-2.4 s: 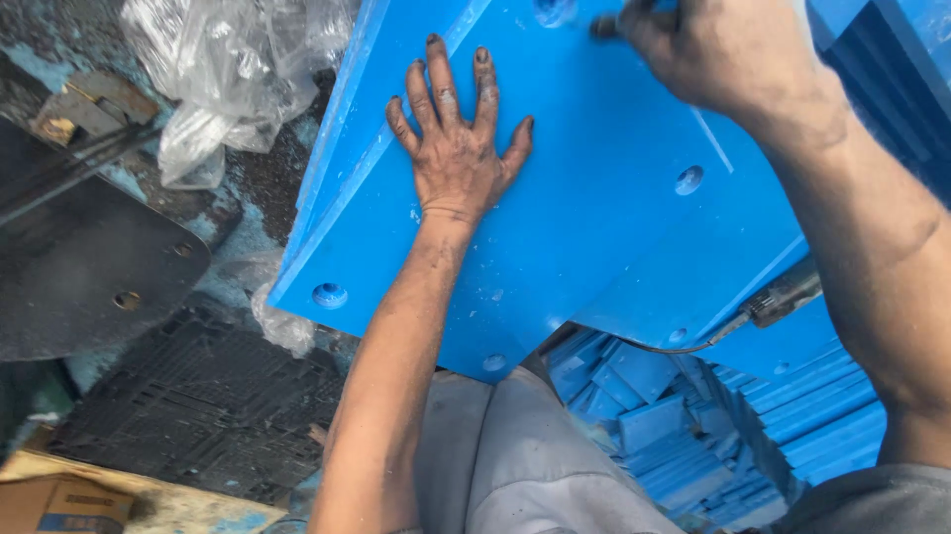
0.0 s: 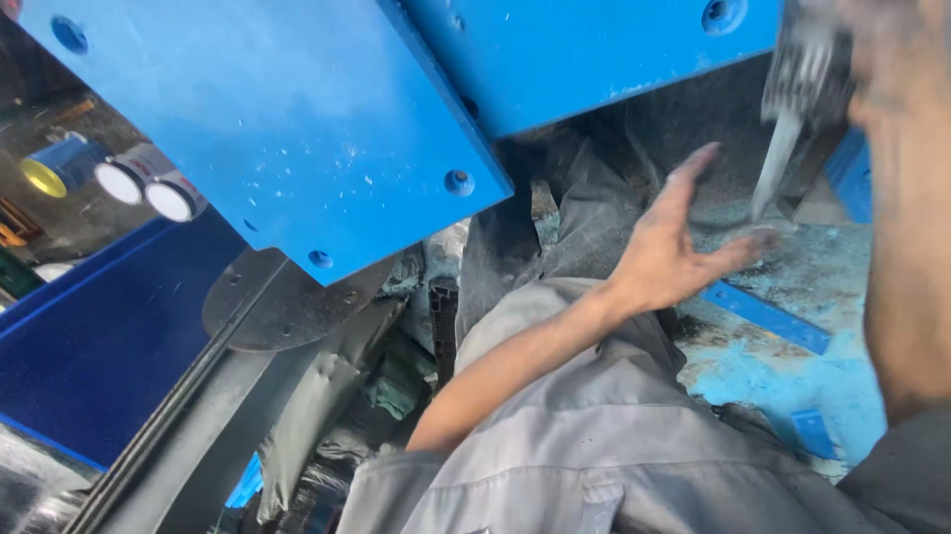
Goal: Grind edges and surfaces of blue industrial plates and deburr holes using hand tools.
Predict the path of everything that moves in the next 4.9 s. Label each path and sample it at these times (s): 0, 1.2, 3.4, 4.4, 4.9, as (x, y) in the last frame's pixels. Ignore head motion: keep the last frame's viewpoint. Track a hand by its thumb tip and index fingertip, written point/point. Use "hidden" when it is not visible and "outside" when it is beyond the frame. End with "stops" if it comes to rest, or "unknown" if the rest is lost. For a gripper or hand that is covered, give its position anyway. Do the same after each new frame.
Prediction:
corded angle grinder: hidden (766, 297) (502, 345) (492, 322) (485, 307)
blue rectangular plate with four corner holes: (267, 82) (267, 82) hidden (270, 104) (261, 83)
left hand: (749, 258)/(702, 161) (633, 362)/(654, 328) unknown

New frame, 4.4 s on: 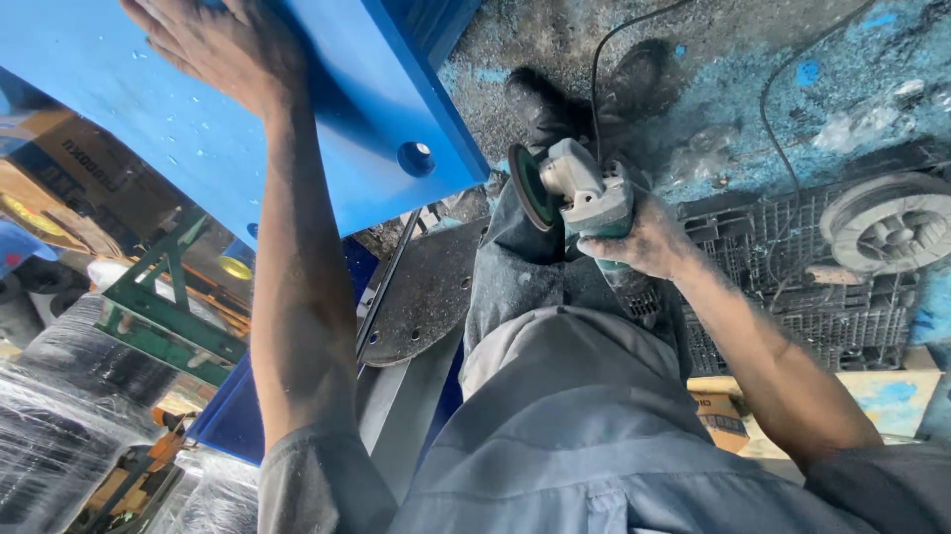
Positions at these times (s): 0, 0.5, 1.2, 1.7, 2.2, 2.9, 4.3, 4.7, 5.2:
corded angle grinder: (599, 212) (568, 180) (548, 155) (632, 213) (593, 218) (546, 165) (587, 209) (543, 119) (529, 13)
blue rectangular plate with four corner holes: (253, 67) (201, 26) (192, 22) (225, 16) (290, 69) (306, 111) (355, 124) (346, 127) (345, 119)
right hand: (585, 256)/(583, 207) (551, 220)/(553, 164) (541, 203)/(541, 146) (617, 267)/(622, 215) (577, 257)/(585, 204) (535, 204)/(547, 149) (570, 244)/(577, 197) (520, 160)/(537, 93) (509, 83)/(525, 18)

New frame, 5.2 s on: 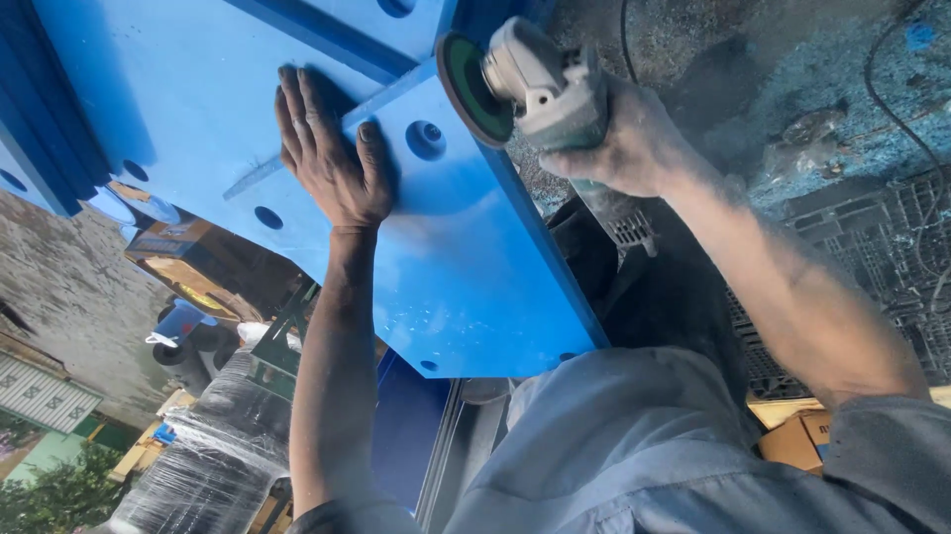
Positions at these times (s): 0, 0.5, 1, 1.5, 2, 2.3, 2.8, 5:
corded angle grinder: (565, 119) (586, 171) (588, 172) (660, 290) (716, 245) (713, 277) (824, 288) (727, 289)
blue rectangular plate with four corner holes: (423, 233) (428, 240) (430, 241) (432, 240) (430, 256) (395, 252) (395, 258) (367, 136)
left hand: (368, 132)/(302, 80) (369, 131)/(302, 78) (370, 132)/(306, 80) (369, 135)/(304, 81) (278, 177)/(245, 216) (344, 118)/(250, 138) (337, 204)/(282, 219) (315, 23)/(276, 2)
right hand: (556, 182)/(562, 119) (575, 220)/(581, 176) (579, 218)/(583, 162) (649, 328)/(644, 267) (689, 281)/(685, 238) (685, 304)/(691, 245) (816, 304)/(802, 261) (699, 333)/(733, 257)

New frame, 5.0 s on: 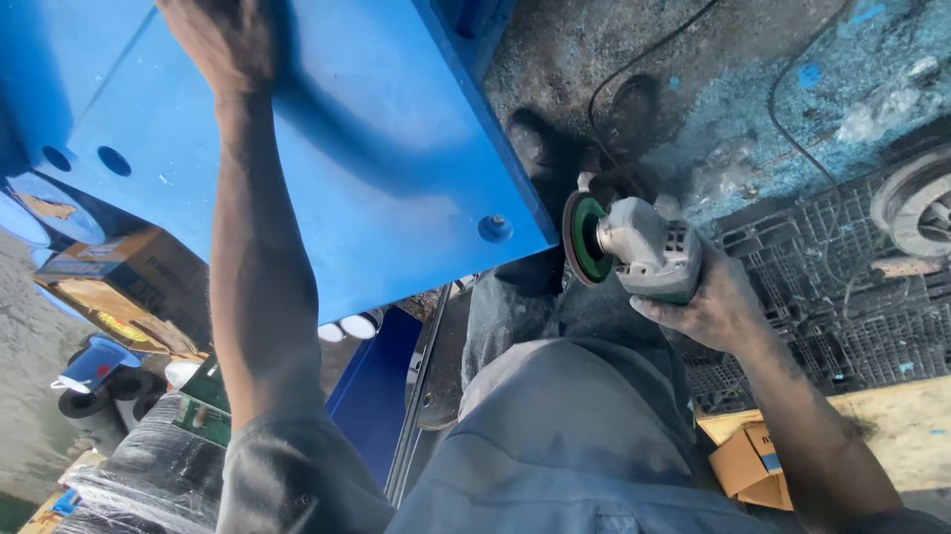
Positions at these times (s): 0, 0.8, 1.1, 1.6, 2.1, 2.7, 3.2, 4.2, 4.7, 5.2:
corded angle grinder: (658, 264) (554, 158) (644, 277) (576, 187) (551, 140) (528, 109) (555, 156) (533, 98) (591, 292) (653, 296)
blue rectangular plate with four corner holes: (305, 119) (315, 134) (319, 135) (317, 136) (321, 136) (326, 157) (332, 174) (327, 169) (316, 157) (314, 176)
left hand: outside outside outside outside outside outside (315, 12)/(294, 0) (300, 6)/outside (311, 55)/(297, 41) (400, 331)/(371, 333)
right hand: (636, 307)/(662, 235) (554, 200)/(556, 145) (640, 316)/(633, 273) (568, 232)/(569, 185) (545, 187)/(543, 138) (517, 147)/(516, 92) (539, 194)/(544, 140) (519, 142)/(523, 82) (578, 327)/(581, 279) (630, 320)/(634, 276)

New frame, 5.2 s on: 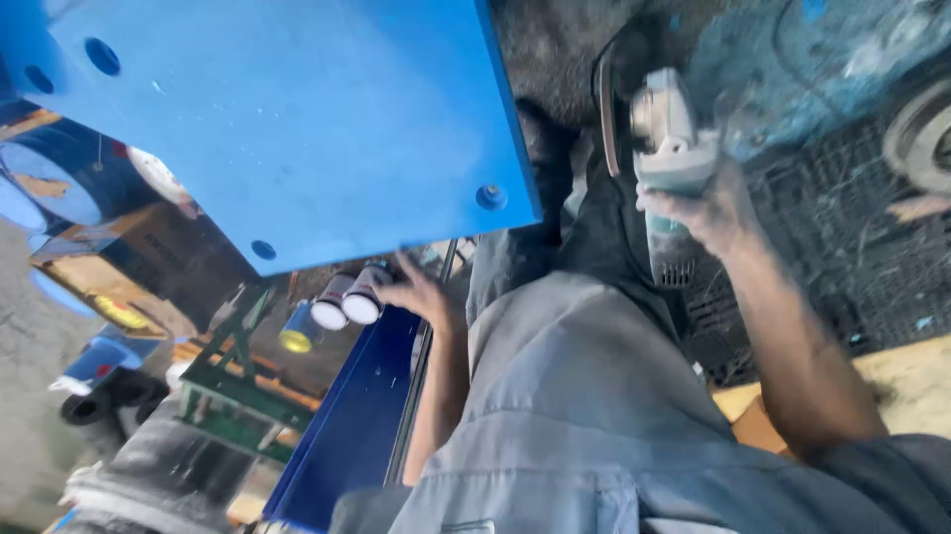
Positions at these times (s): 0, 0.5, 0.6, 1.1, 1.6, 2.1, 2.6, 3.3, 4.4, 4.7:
corded angle grinder: (672, 175) (708, 145) (713, 133) (663, 165) (608, 154) (555, 49) (637, 129) (590, 135) (555, 105) (561, 114)
blue rectangular plate with four corner holes: (305, 82) (309, 100) (293, 75) (271, 53) (246, 28) (244, 8) (252, 20) (300, 78) (315, 84) (319, 76)
left hand: (402, 255)/(372, 263) (308, 215)/(311, 224) (259, 205)/(257, 222) (140, 49)/(120, 83) (126, 33)/(106, 77) (134, 31)/(121, 78) outside outside outside outside
right hand: (648, 201)/(650, 161) (678, 171)/(682, 130) (679, 172)/(684, 129) (645, 198)/(646, 151) (600, 191)/(599, 139) (542, 89)/(546, 34) (626, 173)/(627, 115) (588, 174)/(583, 118) (542, 136)/(545, 93) (546, 143)/(548, 95)

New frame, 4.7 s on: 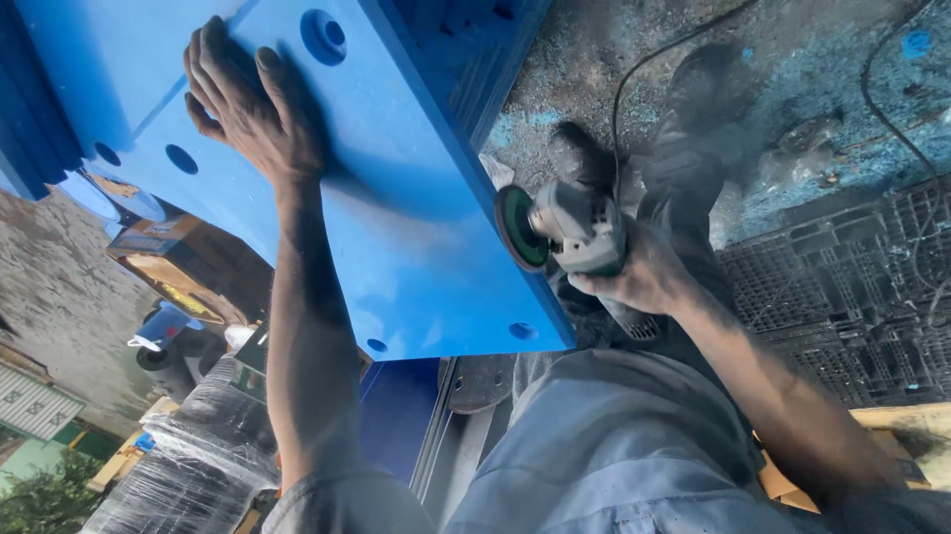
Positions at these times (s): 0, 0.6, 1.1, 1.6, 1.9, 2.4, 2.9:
corded angle grinder: (590, 242) (554, 146) (589, 196) (572, 170) (570, 160) (747, 214) (906, 155)
blue rectangular plate with four corner holes: (357, 193) (347, 188) (349, 190) (361, 205) (361, 199) (386, 216) (383, 222)
left hand: (268, 62)/(212, 26) (287, 71)/(244, 32) (295, 74)/(256, 38) (344, 85)/(288, 41) (344, 88)/(288, 39) (240, 131)/(220, 169) (192, 129)/(203, 161)
right hand: (571, 274)/(579, 216) (535, 197)/(542, 123) (574, 246)/(585, 177) (549, 206)/(568, 136) (544, 205)/(557, 139) (737, 247)/(733, 186) (864, 179)/(886, 98)

